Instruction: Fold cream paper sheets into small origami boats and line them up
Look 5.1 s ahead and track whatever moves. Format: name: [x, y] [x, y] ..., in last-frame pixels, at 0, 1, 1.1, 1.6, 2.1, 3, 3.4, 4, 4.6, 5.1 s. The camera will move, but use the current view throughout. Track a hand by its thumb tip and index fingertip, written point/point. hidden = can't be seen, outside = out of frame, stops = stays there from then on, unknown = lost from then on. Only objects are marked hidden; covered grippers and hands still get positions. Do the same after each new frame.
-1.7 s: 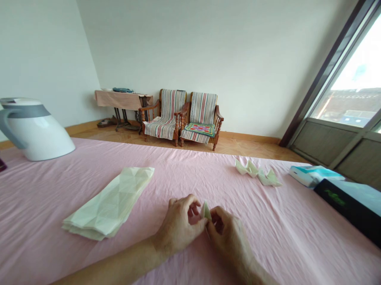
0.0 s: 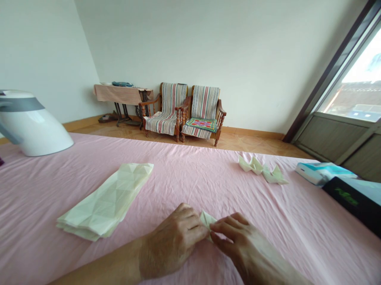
cream origami paper boat: [207, 222] [208, 225] [207, 225] [209, 228] [208, 226] [206, 241] [207, 238] [201, 227] [201, 227] [200, 230]
left hand: [203, 238]/[207, 243] [201, 254]/[216, 247] [201, 254]/[218, 246] [199, 256]/[217, 246] [198, 258]/[212, 249] [201, 236]/[200, 234] [200, 254]/[201, 232] [196, 221]/[203, 227] [195, 224]/[203, 232] [192, 219]/[200, 226]
right hand: [214, 242]/[208, 250] [221, 228]/[203, 222] [217, 227]/[201, 219] [216, 226]/[199, 215] [216, 217]/[203, 210] [212, 230]/[210, 234] [217, 251]/[213, 240] [209, 227]/[204, 227] [207, 226]/[204, 237] [210, 224]/[207, 235]

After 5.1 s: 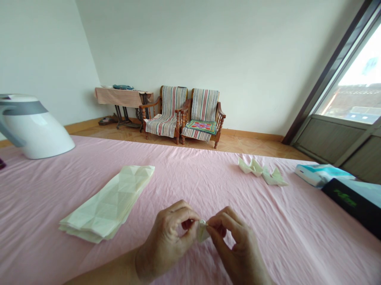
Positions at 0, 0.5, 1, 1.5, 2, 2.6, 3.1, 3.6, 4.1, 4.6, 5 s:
cream origami paper boat: [202, 231] [201, 231] [200, 229] [203, 209] [202, 206] [205, 223] [207, 223] [209, 222] [205, 220] stops
left hand: [194, 220]/[202, 227] [191, 223]/[196, 230] [193, 222]/[197, 230] [186, 203]/[187, 210] [183, 197]/[180, 204] [184, 216]/[185, 221] [191, 220]/[194, 230] [196, 234]/[210, 227] [197, 233]/[208, 227] [194, 229]/[200, 237] [191, 234]/[193, 242]
right hand: [212, 225]/[209, 236] [213, 229]/[209, 234] [213, 227]/[209, 235] [224, 218]/[219, 218] [227, 213]/[224, 220] [225, 224]/[226, 227] [226, 224]/[224, 225] [228, 222]/[226, 221] [223, 246]/[203, 227] [213, 246]/[201, 225] [208, 247]/[204, 230]

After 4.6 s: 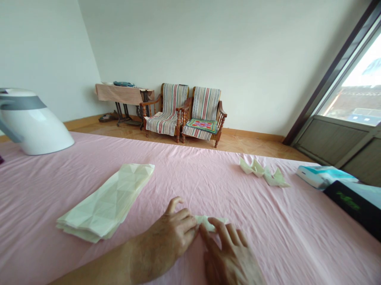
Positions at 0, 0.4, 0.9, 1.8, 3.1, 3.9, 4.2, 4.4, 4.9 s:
cream origami paper boat: [206, 222] [204, 223] [205, 223] [205, 220] [205, 231] [201, 234] [201, 236] stops
left hand: [194, 231]/[199, 238] [191, 235]/[193, 243] [189, 237]/[187, 250] [193, 229]/[200, 233] [196, 231]/[202, 237] [198, 232]/[203, 238] [197, 233]/[198, 241] [196, 232]/[196, 241] [196, 231]/[199, 243]
right hand: [213, 247]/[201, 226] [208, 248]/[204, 231] [224, 236]/[221, 241] [219, 232]/[222, 240] [222, 236]/[206, 225] [214, 231]/[205, 232] [214, 231]/[201, 235] [213, 233]/[201, 237] [212, 231]/[203, 232]

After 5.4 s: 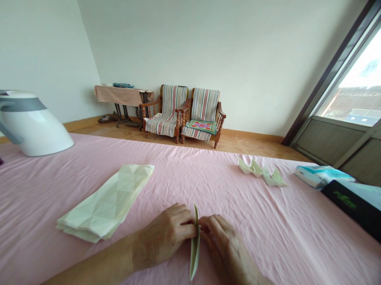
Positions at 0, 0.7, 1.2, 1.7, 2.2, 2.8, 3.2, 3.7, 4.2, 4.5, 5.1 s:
left hand: [197, 232]/[195, 242] [198, 231]/[196, 243] [196, 233]/[192, 243] [194, 232]/[193, 244] [195, 232]/[193, 245] [195, 231]/[192, 244] [195, 233]/[189, 245] [191, 237]/[190, 249] [192, 239]/[188, 250] [189, 240]/[187, 249] [189, 231]/[196, 245]
right hand: [206, 230]/[200, 237] [207, 234]/[195, 234] [205, 231]/[200, 241] [207, 232]/[201, 240] [203, 234]/[197, 243] [205, 233]/[200, 239] [201, 236]/[199, 245] [201, 235]/[199, 246] [202, 235]/[198, 246] [202, 235]/[198, 246] [201, 236]/[196, 243]

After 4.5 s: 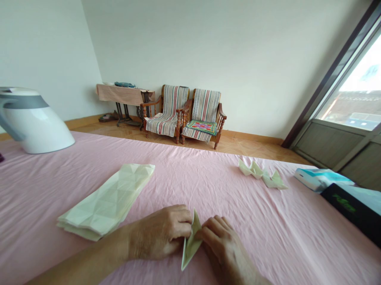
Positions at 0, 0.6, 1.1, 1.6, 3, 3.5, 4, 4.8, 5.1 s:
cream origami paper boat: [192, 241] [192, 239] [191, 238] [193, 227] [233, 165] hidden hidden [233, 167] [233, 167]
left hand: [189, 239]/[187, 249] [189, 231]/[196, 245] [187, 230]/[192, 243] [188, 225]/[186, 232] [182, 209]/[189, 211] [183, 209]/[187, 215] [182, 210]/[186, 216] [172, 230]/[183, 237] [153, 201]/[160, 198]
right hand: [202, 235]/[198, 246] [201, 236]/[196, 243] [203, 234]/[198, 240] [209, 246]/[211, 244] [233, 170]/[237, 165] unknown

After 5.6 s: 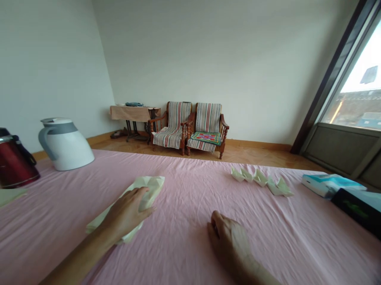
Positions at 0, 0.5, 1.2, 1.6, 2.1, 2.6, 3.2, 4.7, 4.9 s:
creased cream paper sheet: [143, 192] [142, 195] [143, 195] [142, 195] [137, 203] [180, 212] [211, 235] [202, 238] [204, 234]
left hand: [150, 205]/[150, 191] [145, 202]/[148, 191] [144, 200]/[145, 189] [143, 197]/[145, 190] [136, 194]/[133, 203] [181, 234]/[188, 243] [176, 225]/[196, 210] [191, 235]/[197, 236] [190, 233]/[197, 237]
right hand: [214, 224]/[213, 230] [213, 224]/[214, 231] [214, 224]/[214, 231] [214, 224]/[214, 232] [213, 223]/[213, 231] [205, 236]/[192, 224] [228, 222]/[231, 222] [219, 242]/[208, 236] [219, 239]/[213, 238]

